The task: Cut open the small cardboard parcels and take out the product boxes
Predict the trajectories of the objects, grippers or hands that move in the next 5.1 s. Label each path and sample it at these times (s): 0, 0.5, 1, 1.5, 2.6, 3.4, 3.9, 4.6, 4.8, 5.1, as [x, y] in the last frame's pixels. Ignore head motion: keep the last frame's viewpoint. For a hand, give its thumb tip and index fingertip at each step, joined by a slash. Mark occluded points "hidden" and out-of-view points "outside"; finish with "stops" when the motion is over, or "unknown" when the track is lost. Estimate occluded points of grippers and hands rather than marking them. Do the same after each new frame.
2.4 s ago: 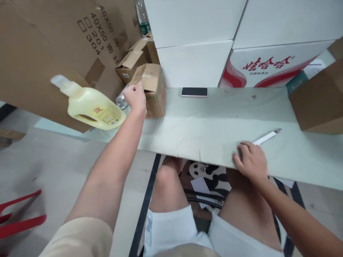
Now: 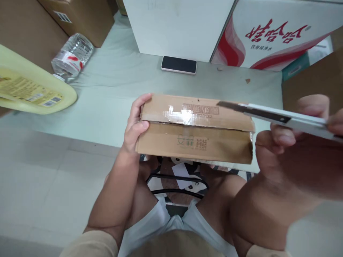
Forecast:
white utility knife: [289, 120] [286, 156] [293, 151] [300, 147] [336, 143] hidden hidden hidden [288, 123] [277, 111]
left hand: [149, 125]/[149, 98] [148, 124]/[149, 98] [149, 125]/[149, 99] [147, 124]/[149, 98] [147, 123]/[150, 96] [146, 123]/[149, 97] [146, 121]/[149, 97] [127, 116]/[142, 93] [138, 119]/[141, 95] [140, 119]/[141, 98]
right hand: outside/[302, 141] [287, 146]/[289, 160] unknown

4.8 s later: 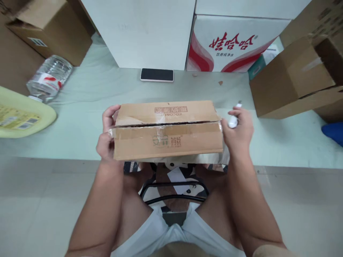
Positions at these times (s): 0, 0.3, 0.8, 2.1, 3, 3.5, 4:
cardboard parcel with green print: [168, 131] [169, 131] [167, 132] [159, 140] [37, 200] outside [55, 184]
white utility knife: [235, 117] [224, 109] stops
light blue product box: hidden hidden [158, 138] [158, 138] [158, 138] [147, 129] [133, 122]
left hand: [112, 131]/[116, 108] [113, 130]/[116, 111] [117, 124]/[111, 135] unknown
right hand: [223, 119]/[228, 116] [210, 121]/[214, 120] [235, 139]/[219, 125] [199, 149]/[183, 151] [204, 139]/[198, 142] [136, 148]/[125, 130] [116, 145]/[136, 140]

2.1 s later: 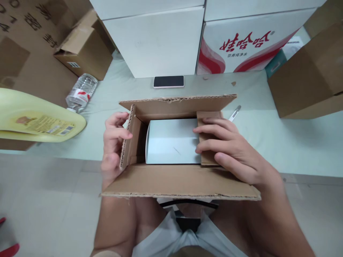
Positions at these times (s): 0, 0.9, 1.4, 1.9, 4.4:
cardboard parcel with green print: [180, 148] [87, 194] [61, 196] [94, 182] [89, 130]
light blue product box: [173, 141] [173, 141] [161, 133] [150, 128] outside
right hand: [214, 154]/[197, 155] [219, 145]/[213, 148] [153, 151]/[142, 135] [138, 149]/[154, 145] [257, 119]/[259, 61]

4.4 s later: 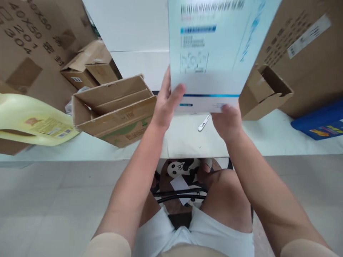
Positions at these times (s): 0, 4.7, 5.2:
cardboard parcel with green print: [115, 112] [265, 94] [258, 73]
left hand: [181, 83]/[183, 66] [181, 147]/[178, 153] [182, 140]/[178, 146]
right hand: [200, 106]/[203, 82] [305, 120]/[301, 108] [276, 82]/[277, 78]

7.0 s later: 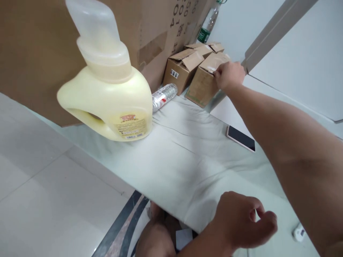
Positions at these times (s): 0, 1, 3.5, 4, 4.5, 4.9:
plain taped cardboard parcel: [229, 100] [293, 199] outside outside outside outside
white utility knife: [299, 231] [310, 222] hidden hidden outside outside
left hand: [273, 223]/[261, 226] [266, 194]/[243, 161] outside outside outside/[337, 251] outside/[333, 245]

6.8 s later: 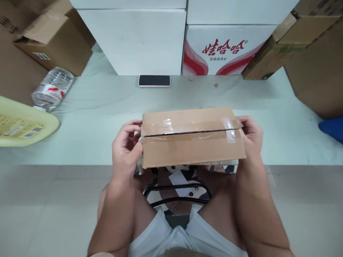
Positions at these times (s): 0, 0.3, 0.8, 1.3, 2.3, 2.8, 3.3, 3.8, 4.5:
plain taped cardboard parcel: [192, 137] [189, 141] [193, 163] [189, 148] [184, 129] [146, 118] [82, 109] stops
white Su-per Meal box: hidden [185, 139] [185, 139] [185, 139] [188, 118] [204, 131] [227, 150] [206, 106] hidden
left hand: [151, 141]/[141, 132] [149, 142]/[140, 144] [131, 172]/[170, 153] [98, 166]/[130, 159] [178, 137]/[181, 116] unknown
right hand: [229, 123]/[230, 124] [235, 127]/[236, 133] [219, 176]/[195, 155] [269, 149]/[239, 161] [242, 136]/[229, 127] [188, 138]/[184, 122] [268, 134]/[215, 120] [223, 127]/[223, 109] unknown

